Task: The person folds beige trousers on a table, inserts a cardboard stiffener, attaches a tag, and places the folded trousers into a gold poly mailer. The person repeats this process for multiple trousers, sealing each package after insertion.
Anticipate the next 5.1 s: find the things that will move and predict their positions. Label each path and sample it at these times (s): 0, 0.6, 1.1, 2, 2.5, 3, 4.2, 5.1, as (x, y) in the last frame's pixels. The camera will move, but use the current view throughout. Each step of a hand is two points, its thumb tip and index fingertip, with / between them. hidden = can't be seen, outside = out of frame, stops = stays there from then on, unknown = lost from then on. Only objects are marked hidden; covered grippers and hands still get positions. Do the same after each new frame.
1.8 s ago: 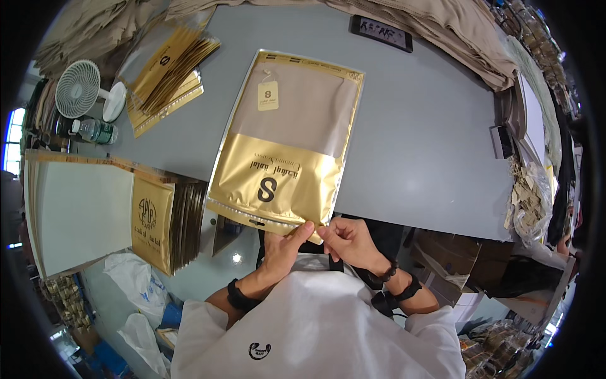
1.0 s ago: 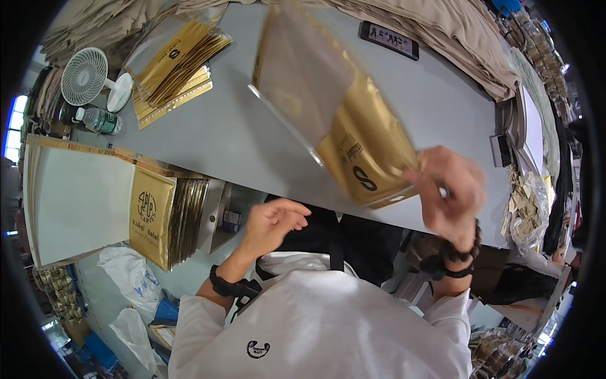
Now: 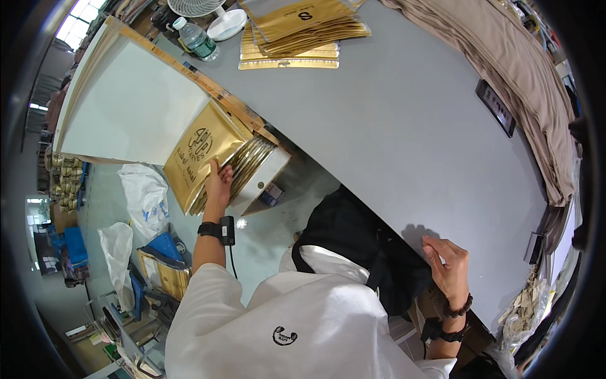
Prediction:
beige trousers: hidden (507, 56) (522, 65) (547, 90) (560, 118) (567, 128) (545, 82) (508, 87)
left hand: (208, 160)/(223, 163) (247, 91)/(259, 109) (446, 83)/(439, 101) (499, 26)/(499, 43) (530, 82)/(520, 74) (567, 143)/(554, 147) (473, 7)/(470, 8) outside/(390, 4)
right hand: (426, 245)/(427, 239) (525, 139)/(524, 142) (537, 109)/(537, 108) (570, 187)/(572, 180) (572, 193)/(577, 189) (546, 193)/(552, 191) (545, 307)/(545, 302) (548, 253)/(552, 246)

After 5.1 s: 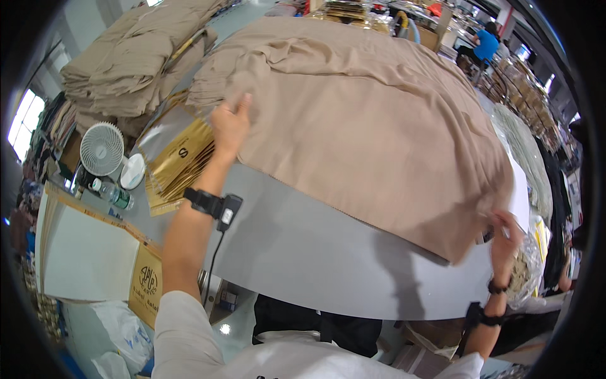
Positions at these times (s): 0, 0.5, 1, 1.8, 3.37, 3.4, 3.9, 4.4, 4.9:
beige trousers: (355, 137) (395, 144) (472, 217) (418, 218) (339, 265) (336, 268) (337, 264) (358, 260) (332, 261)
left hand: (249, 101)/(240, 114) (363, 175)/(375, 164) (173, 105)/(187, 92) (85, 10)/outside (202, 199)/(205, 190) (200, 210)/(203, 201) (243, 184)/(232, 175) (202, 197)/(195, 180) (203, 233)/(202, 228)
right hand: (495, 225)/(496, 217) (390, 169)/(381, 157) unknown

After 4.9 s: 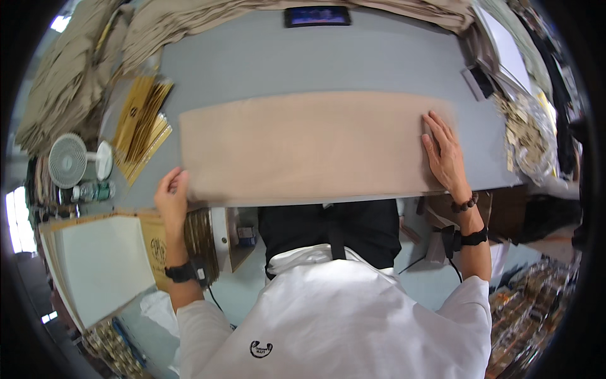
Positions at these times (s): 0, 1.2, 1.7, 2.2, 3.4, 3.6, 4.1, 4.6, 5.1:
beige trousers: (312, 147) (339, 128) (359, 128) (372, 132) (393, 128) (393, 128) (393, 128) (341, 133) (259, 112)
white cardboard stiffener: hidden (510, 52) (510, 52) (510, 52) (507, 47) (507, 38) (313, 114) (262, 138) (225, 138)
left hand: (179, 175)/(177, 171) (191, 131)/(179, 112) (213, 150)/(207, 127) (212, 152)/(208, 129) (217, 153)/(208, 131) (211, 154)/(204, 133) (243, 137)/(244, 144) (207, 179)/(210, 184) (191, 147)/(209, 149)
right hand: (432, 137)/(428, 119) (412, 120)/(415, 99) (448, 156)/(455, 154) (463, 149)/(462, 143) (503, 60)/(504, 63) (498, 53)/(494, 52) (402, 166)/(404, 155) (460, 145)/(461, 147) (257, 129)/(251, 108)

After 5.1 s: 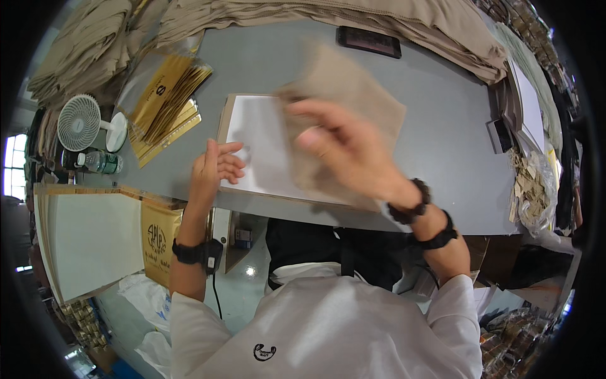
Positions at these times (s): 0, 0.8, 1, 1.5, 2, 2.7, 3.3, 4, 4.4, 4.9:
beige trousers: (327, 133) (291, 148) (294, 151) (344, 141) (350, 139) (354, 137) stops
cream hang tag with string: hidden hidden hidden hidden hidden hidden hidden hidden (514, 206) (502, 151)
left hand: (221, 143)/(237, 149) (222, 156)/(217, 140) (225, 155)/(225, 143) (280, 157)/(283, 145) (290, 163)/(287, 160) (289, 157)/(285, 159) (302, 144)/(298, 113) (287, 140)/(279, 110) (286, 139)/(279, 112) (287, 140)/(282, 114)
right hand: (310, 146)/(304, 122) (333, 156)/(329, 142) (340, 112)/(346, 94) (374, 124)/(372, 102) (369, 134)/(370, 112) (303, 173)/(305, 166) (366, 146)/(365, 128) (512, 188)/(514, 188) (515, 205)/(515, 208) (506, 141)/(505, 133)

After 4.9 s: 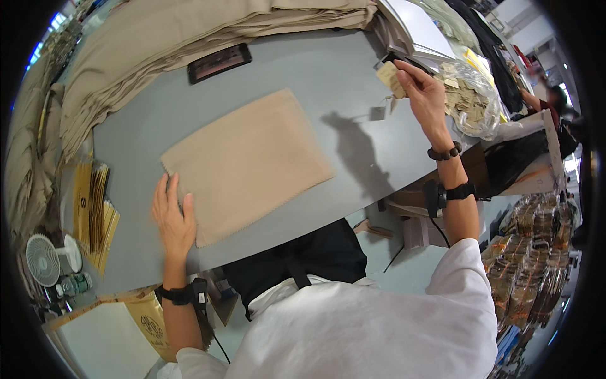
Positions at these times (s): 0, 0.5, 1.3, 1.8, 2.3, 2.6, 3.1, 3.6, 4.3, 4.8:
cream hang tag with string: (397, 85) (281, 152) (281, 152) (281, 152) (281, 152) (281, 152) (281, 152) (281, 152) (259, 160) (247, 177)
cream hang tag with string: (387, 73) (289, 130) hidden hidden hidden hidden hidden hidden hidden hidden
small black pin: hidden hidden hidden hidden hidden (288, 149) (255, 199) (264, 206) (249, 194) (231, 204)
left hand: (188, 196)/(174, 176) (190, 195)/(177, 176) (187, 197)/(174, 178) (188, 198)/(175, 179) (172, 199)/(164, 184) (236, 199)/(236, 193) (250, 204)/(252, 201) (260, 212)/(258, 211) (243, 199)/(241, 199) (222, 212)/(221, 214)
right hand: (398, 73)/(395, 65) (316, 117)/(309, 112) (385, 69)/(383, 66) (397, 75)/(400, 74) (393, 61)/(393, 58) (294, 147)/(289, 143) (264, 203)/(259, 199) (267, 212)/(268, 205) (261, 186)/(259, 185) (239, 210)/(234, 205)

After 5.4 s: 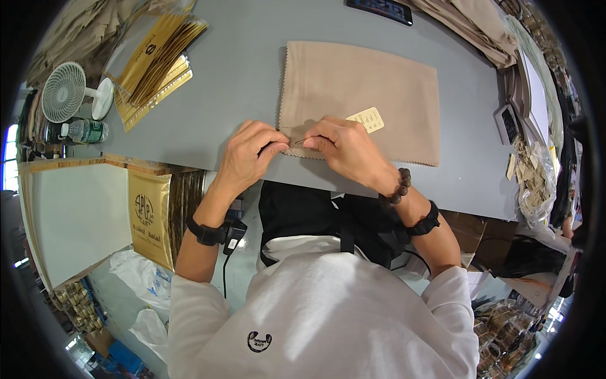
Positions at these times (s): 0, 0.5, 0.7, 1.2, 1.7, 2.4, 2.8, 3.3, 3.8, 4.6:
beige trousers: (362, 102) (359, 100) (358, 101) (357, 100) (357, 101) (350, 97) (390, 82) (390, 82) (390, 82) (381, 123)
cream hang tag with string: (366, 120) (364, 122) (362, 123) (361, 124) (358, 124) (356, 125) (392, 115) (392, 115) (392, 115) (380, 151)
small black pin: (295, 142) (293, 144) (291, 144) (290, 140) (290, 140) (286, 143) (314, 136) hidden hidden hidden
gold poly mailer with clear window: (147, 49) (147, 49) (147, 49) (147, 49) (147, 49) (147, 49) (138, 47) (166, 46) (225, 50) (270, 41)
left hand: (285, 147)/(282, 139) (281, 149)/(280, 142) (280, 145)/(280, 140) (279, 142)/(278, 134) (281, 142)/(284, 145) (278, 148)/(282, 148) (141, 78)/(136, 73) (191, 96)/(190, 93) (250, 120)/(247, 118) (301, 99)/(292, 95)
right hand: (310, 140)/(311, 138) (307, 141)/(309, 140) (305, 142)/(305, 140) (297, 141)/(299, 137) (298, 145)/(291, 131) (299, 149)/(292, 139) (328, 139)/(323, 133) (301, 131)/(298, 115) (278, 114)/(279, 102) (332, 87)/(337, 75)

